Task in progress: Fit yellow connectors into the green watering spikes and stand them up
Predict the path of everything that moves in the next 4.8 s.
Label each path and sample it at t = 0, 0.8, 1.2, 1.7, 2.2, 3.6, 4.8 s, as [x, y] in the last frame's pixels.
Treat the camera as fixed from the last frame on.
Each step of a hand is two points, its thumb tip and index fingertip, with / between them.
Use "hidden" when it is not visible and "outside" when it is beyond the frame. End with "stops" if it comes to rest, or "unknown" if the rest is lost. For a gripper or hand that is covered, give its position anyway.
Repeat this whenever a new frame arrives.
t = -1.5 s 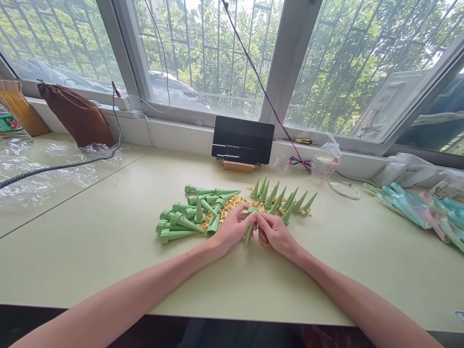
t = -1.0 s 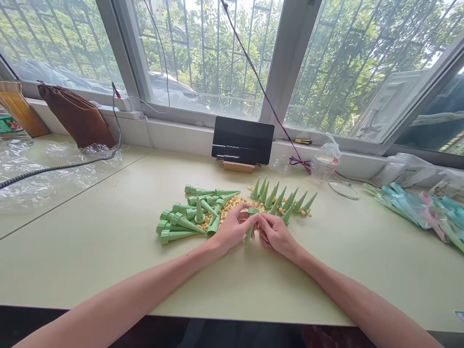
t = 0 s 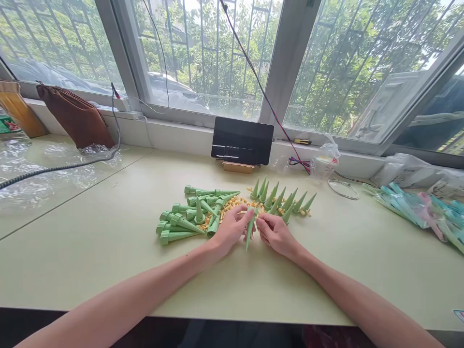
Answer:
left hand: [256, 209]/[254, 215] [257, 210]/[256, 223] [261, 213]/[258, 230] [259, 213]/[257, 229] [263, 215]/[260, 224] [252, 212]/[243, 224] [252, 215]/[255, 220]
right hand: [257, 220]/[261, 232] [256, 219]/[261, 234] [256, 221]/[257, 236] [256, 221]/[259, 237] [253, 225]/[254, 238] [264, 209]/[265, 217] [262, 217]/[253, 209]

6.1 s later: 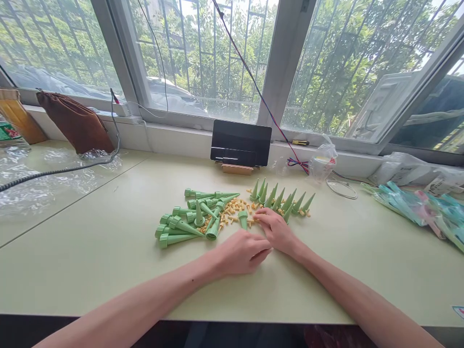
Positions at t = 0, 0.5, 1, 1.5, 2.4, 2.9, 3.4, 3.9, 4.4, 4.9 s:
left hand: [266, 249]/[258, 260] [267, 250]/[259, 260] [267, 249]/[258, 259] [267, 250]/[258, 260] [257, 226]/[259, 231] [258, 228]/[259, 229] [261, 228]/[258, 230] [257, 228]/[259, 231] [256, 221]/[257, 225] [256, 220]/[255, 223]
right hand: [261, 220]/[251, 220] [262, 220]/[253, 220] [261, 221]/[255, 220] [259, 220]/[253, 221] [260, 217]/[256, 223] [259, 219]/[256, 220] [260, 219]/[260, 223] stops

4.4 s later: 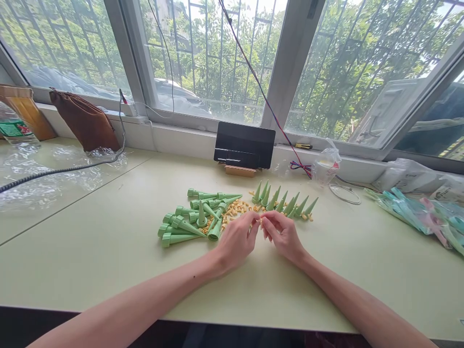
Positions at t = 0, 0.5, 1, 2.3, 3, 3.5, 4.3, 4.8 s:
left hand: [258, 223]/[259, 227] [258, 222]/[257, 225] [257, 225]/[258, 227] [259, 230]/[260, 236] [259, 223]/[258, 231] [256, 229]/[254, 222] [243, 225]/[251, 212] [249, 226]/[255, 214]
right hand: [264, 220]/[260, 222] [267, 216]/[263, 222] [266, 215]/[264, 221] [261, 220]/[260, 230] [263, 218]/[264, 230] [270, 212]/[267, 218] [269, 212]/[266, 218] [261, 219]/[258, 223]

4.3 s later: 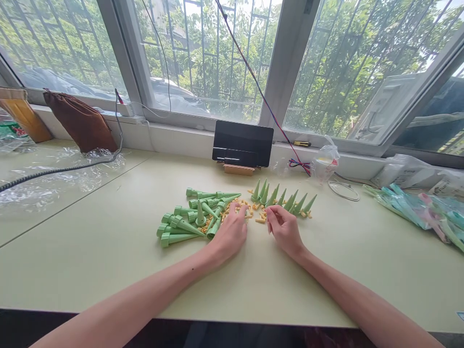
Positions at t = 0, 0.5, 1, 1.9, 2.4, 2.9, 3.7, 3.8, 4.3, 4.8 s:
small yellow connector: [265, 210] [257, 215] stops
left hand: [243, 223]/[250, 211] [248, 224]/[254, 213] [253, 221]/[257, 216] [254, 224]/[259, 220] [254, 224]/[259, 219] [254, 224]/[259, 220] [252, 224]/[261, 219] [252, 222]/[260, 220] [255, 218]/[260, 219] [255, 218]/[259, 220]
right hand: [268, 211]/[265, 216] [260, 217]/[258, 221] [262, 216]/[259, 221] [261, 217]/[259, 222] [262, 218]/[259, 224] stops

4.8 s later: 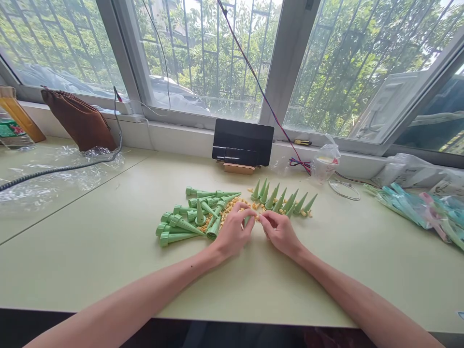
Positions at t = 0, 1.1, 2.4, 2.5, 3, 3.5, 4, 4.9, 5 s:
left hand: [255, 217]/[259, 219] [258, 221]/[261, 218] [260, 218]/[255, 206] [260, 219]/[255, 206] [259, 218]/[255, 207] [260, 219]/[256, 207] [261, 220]/[256, 209] stops

